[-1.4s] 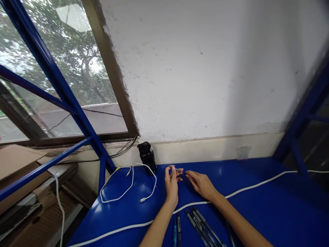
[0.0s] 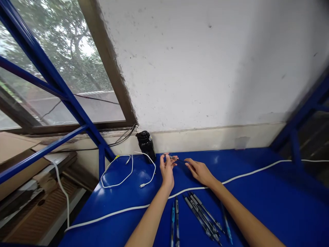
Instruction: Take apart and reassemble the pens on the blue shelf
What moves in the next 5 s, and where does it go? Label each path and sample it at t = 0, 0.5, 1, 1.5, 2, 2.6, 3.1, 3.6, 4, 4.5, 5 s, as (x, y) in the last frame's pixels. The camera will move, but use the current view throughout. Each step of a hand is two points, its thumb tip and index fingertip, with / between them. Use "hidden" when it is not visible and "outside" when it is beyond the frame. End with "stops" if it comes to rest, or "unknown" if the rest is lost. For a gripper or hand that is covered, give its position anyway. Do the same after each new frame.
grey gel pen: (177, 159) (181, 161) (184, 161) stops
left hand: (168, 154)/(168, 155) (180, 157)/(177, 156) (187, 161)/(185, 160) (187, 160)/(186, 161) (186, 160)/(186, 161) (189, 162)/(188, 163) (189, 161)/(188, 163) (187, 159)/(187, 160) stops
right hand: (187, 165)/(183, 162) (187, 165)/(185, 165) (188, 166)/(189, 166) (187, 166)/(188, 165) (187, 166)/(187, 166) (187, 166)/(189, 167) (189, 166)/(191, 167) (189, 164)/(190, 167) (189, 163)/(186, 165) stops

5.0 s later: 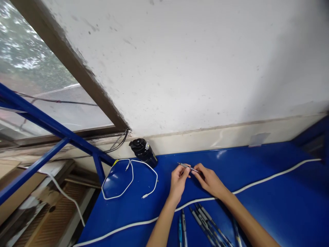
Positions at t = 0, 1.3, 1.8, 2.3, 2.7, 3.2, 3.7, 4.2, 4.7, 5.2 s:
grey gel pen: (190, 168) (189, 167) (190, 168) (190, 168) (189, 167) (189, 168) (184, 168) (185, 167) (186, 167) (181, 168)
left hand: (190, 167)/(191, 166) (190, 167)/(190, 167) (190, 167)/(190, 166) (189, 167)/(190, 166) (189, 167)/(189, 166) (189, 167)/(190, 166) (181, 164)/(184, 162) (184, 165)/(189, 166) (185, 166)/(190, 168) (180, 165)/(177, 156)
right hand: (194, 172)/(193, 173) (195, 172)/(193, 176) (193, 173)/(192, 172) (193, 174)/(194, 172) (195, 172)/(193, 175) (194, 173)/(192, 174) (192, 185)/(185, 176) (190, 190)/(181, 183) (189, 192)/(182, 186) (187, 195)/(182, 183)

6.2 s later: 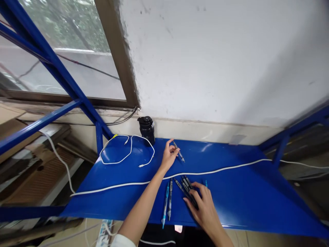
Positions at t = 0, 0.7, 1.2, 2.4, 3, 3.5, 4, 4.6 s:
grey gel pen: (179, 152) (174, 160) hidden (170, 154) stops
grey gel pen: (182, 190) (185, 189) (191, 146) (188, 146) (189, 147) (185, 152) (188, 151) (188, 151)
left hand: (180, 149)/(174, 139) (175, 152)/(175, 149) (189, 143)/(191, 136) (189, 145)/(190, 143) (192, 147)/(190, 143) (187, 150)/(187, 150) (191, 152)/(189, 151) (188, 150)/(186, 151)
right hand: (187, 198)/(188, 192) (193, 197)/(191, 196) (195, 153)/(191, 152) (189, 151)/(189, 153) (189, 151)/(189, 154) (189, 156)/(186, 154) (192, 157)/(192, 157) (192, 156)/(190, 155)

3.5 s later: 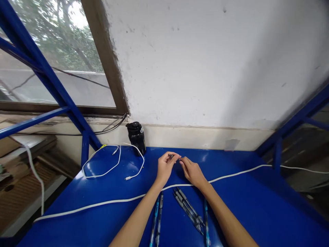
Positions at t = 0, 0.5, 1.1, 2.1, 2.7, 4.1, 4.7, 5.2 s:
left hand: (178, 155)/(178, 156) (183, 157)/(181, 157) (179, 155)/(178, 157) (170, 150)/(170, 150) (168, 149)/(168, 149) (181, 158)/(183, 156) stops
right hand: (182, 163)/(178, 161) (185, 164)/(185, 164) (185, 163)/(183, 162) (183, 164)/(179, 157) (182, 165)/(180, 163) (183, 163)/(184, 162) (183, 163)/(183, 162) (183, 162)/(184, 165)

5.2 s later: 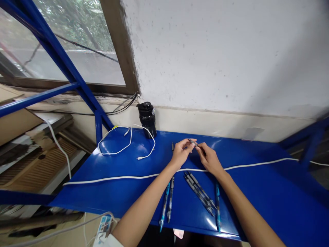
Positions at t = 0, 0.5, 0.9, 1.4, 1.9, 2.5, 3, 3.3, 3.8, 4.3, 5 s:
grey gel pen: (195, 143) (194, 143) (194, 145) (195, 146) (189, 150) (192, 152) (189, 154) stops
left hand: (196, 143)/(197, 141) (194, 140)/(196, 143) (193, 140)/(196, 140) (192, 140)/(193, 139) (186, 136)/(184, 136) (189, 142)/(188, 138) (184, 143)/(185, 140) (185, 142)/(185, 139) (186, 145)/(187, 139) stops
right hand: (197, 148)/(196, 151) (196, 149)/(196, 151) (195, 150)/(194, 150) (195, 151)/(192, 149) (187, 162)/(183, 153) (185, 166)/(181, 155) (185, 168)/(180, 154) (186, 166)/(180, 153) (185, 166)/(181, 153) (185, 166)/(181, 154) (184, 165)/(179, 156)

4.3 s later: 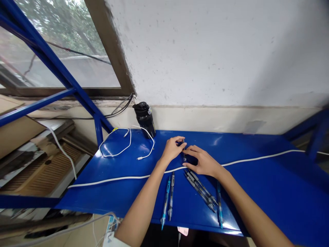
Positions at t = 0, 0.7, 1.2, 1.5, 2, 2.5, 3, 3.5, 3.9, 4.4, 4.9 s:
grey gel pen: (184, 151) (183, 151) (183, 152) (183, 152) (182, 152) (177, 147) stops
teal gel pen: (166, 203) (166, 203) (166, 203) (166, 203) (166, 203) (166, 203) (166, 203) (166, 203) (166, 203) (167, 199) (177, 172)
grey gel pen: (171, 196) (171, 196) (171, 196) (171, 196) (171, 196) (171, 196) (171, 196) (171, 196) (171, 196) (179, 204) (177, 201)
left hand: (186, 143)/(186, 139) (184, 144)/(187, 138) (185, 145)/(188, 139) (185, 144)/(188, 139) (187, 145)/(186, 141) (183, 147)/(186, 141) (178, 144)/(184, 140) (176, 143)/(182, 137) (171, 136)/(175, 133) (166, 135)/(169, 132) (169, 136)/(173, 133)
right hand: (185, 164)/(180, 153) (184, 163)/(178, 154) (183, 165)/(181, 156) (183, 164)/(181, 155) (188, 156)/(188, 153) (194, 149)/(196, 150) (196, 150)/(199, 151) (195, 150)/(198, 151) (178, 171)/(176, 169) (172, 194)/(176, 184) (183, 163)/(183, 163)

